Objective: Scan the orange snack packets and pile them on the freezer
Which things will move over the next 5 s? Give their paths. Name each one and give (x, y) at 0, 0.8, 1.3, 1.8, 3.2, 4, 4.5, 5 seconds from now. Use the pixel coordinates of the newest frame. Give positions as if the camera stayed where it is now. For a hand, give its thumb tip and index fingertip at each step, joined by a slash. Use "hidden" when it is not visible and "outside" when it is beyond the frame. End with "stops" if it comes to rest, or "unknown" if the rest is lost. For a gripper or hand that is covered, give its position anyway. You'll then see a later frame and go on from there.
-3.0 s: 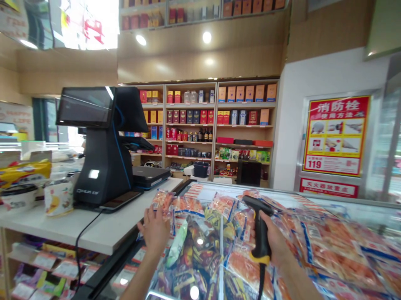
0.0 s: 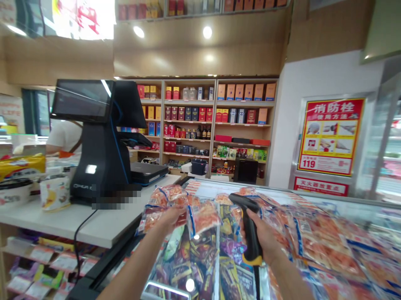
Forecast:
black and yellow barcode scanner: (249, 227) (226, 237) (222, 240) (222, 241) (232, 252) (228, 250) (224, 222) (222, 223)
orange snack packet with blue edges: (204, 218) (190, 200) (190, 203) (198, 222) (199, 213) (206, 218) (210, 221) (244, 221)
left hand: (188, 208)/(188, 211) (180, 204)/(182, 204) (179, 205)/(180, 204) (184, 209)/(184, 212) (193, 215)/(194, 215) unknown
right hand: (246, 211)/(242, 220) (226, 215)/(219, 233) (221, 215)/(212, 232) (220, 218)/(214, 237) (231, 231)/(224, 251) (228, 229)/(220, 249) (226, 210)/(220, 216) (224, 212)/(217, 220)

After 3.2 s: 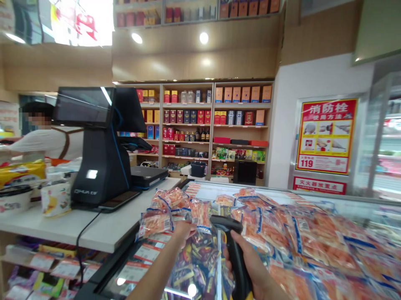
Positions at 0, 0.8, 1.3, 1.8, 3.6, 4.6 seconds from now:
black and yellow barcode scanner: (234, 252) (230, 250) (225, 223) (223, 224) (252, 229) (268, 220)
orange snack packet with blue edges: (200, 215) (207, 220) (212, 223) (245, 222) stops
right hand: (232, 231)/(226, 251) (229, 230)/(223, 249) (227, 211)/(221, 217) (226, 213)/(219, 221) (249, 213)/(246, 224) (267, 205)/(260, 213)

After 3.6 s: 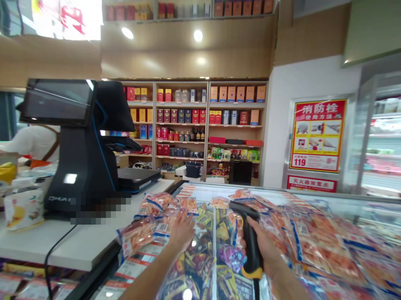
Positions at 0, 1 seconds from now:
black and yellow barcode scanner: (249, 237) (266, 226)
left hand: (196, 230)/(197, 225) (215, 205)/(212, 201)
right hand: (247, 219)/(243, 231) (265, 209)/(258, 217)

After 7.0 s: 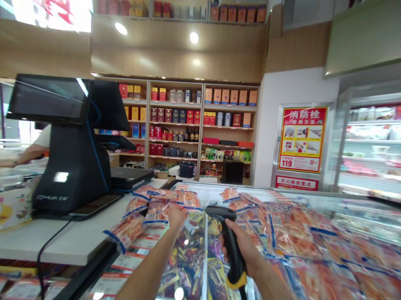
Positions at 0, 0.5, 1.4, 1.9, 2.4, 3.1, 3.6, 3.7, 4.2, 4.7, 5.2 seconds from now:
black and yellow barcode scanner: (229, 242) (247, 234) (250, 243) (228, 246) (251, 235) (252, 230) (257, 227) (259, 229) (260, 228) (247, 233) (247, 231)
orange snack packet with blue edges: (189, 200) (184, 198) (180, 196) (180, 196) (180, 196) (180, 196) (180, 196) (180, 196) (180, 196) hidden hidden
orange snack packet with blue edges: hidden hidden (205, 208) (194, 204) (192, 206) (196, 206) (186, 204) stops
orange snack packet with blue edges: hidden hidden hidden (227, 207) (227, 207) (227, 207) (227, 207) (227, 207) (226, 203) (196, 198) (201, 215)
left hand: (186, 208)/(184, 208) (180, 200)/(177, 198) (199, 212)/(199, 212) (189, 209)/(188, 210) (190, 213)/(188, 213) (204, 221)/(207, 218) (209, 213)/(208, 209) (220, 216)/(218, 206) (216, 209)/(218, 204) (189, 206)/(190, 201) (216, 238)/(211, 223)
right hand: (228, 220)/(222, 235) (243, 217)/(240, 232) (248, 222)/(243, 235) (227, 225)/(220, 236) (247, 217)/(243, 229) (250, 214)/(246, 225) (256, 215)/(252, 225) (257, 215)/(253, 225) (259, 215)/(254, 224) (246, 217)/(241, 233) (245, 216)/(240, 229)

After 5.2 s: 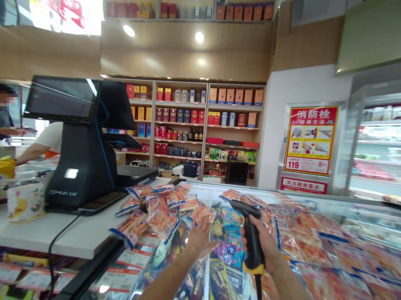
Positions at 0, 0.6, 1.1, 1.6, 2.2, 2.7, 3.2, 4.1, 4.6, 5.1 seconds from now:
black and yellow barcode scanner: (251, 233) (244, 239) (253, 230) (280, 234) (253, 241) (235, 251) (248, 244) (272, 226) (269, 227) (261, 230)
orange snack packet with blue edges: (204, 215) (198, 216) (190, 211) (190, 215) hidden hidden hidden hidden hidden hidden
orange snack packet with blue edges: hidden hidden (271, 292) (275, 298) (201, 217) (190, 207) (183, 202) stops
orange snack packet with blue edges: hidden hidden (231, 196) (231, 196) (231, 196) (231, 196) (231, 196) (231, 196) (225, 200) (217, 205)
left hand: (219, 239)/(214, 223) (194, 220)/(189, 218) (186, 216)/(185, 205) (260, 280)/(250, 257) (194, 198)/(194, 198) (182, 190)/(180, 189) (170, 184)/(165, 182) unknown
right hand: (249, 217)/(243, 231) (243, 219)/(237, 233) (251, 214)/(248, 225) (277, 217)/(272, 226) (249, 222)/(245, 239) (230, 231)/(229, 247) (243, 223)/(241, 242) (270, 214)/(266, 223) (268, 214)/(263, 224) (259, 214)/(252, 223)

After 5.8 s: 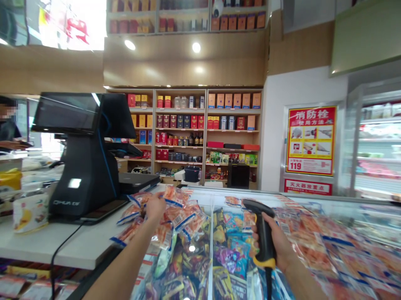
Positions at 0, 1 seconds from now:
black and yellow barcode scanner: (263, 232) (298, 241)
orange snack packet with blue edges: (172, 198) (165, 206)
orange snack packet with blue edges: (249, 220) (258, 218)
left hand: (164, 195)/(162, 195) (247, 222)/(246, 222)
right hand: (261, 214)/(256, 223) (293, 224)/(287, 230)

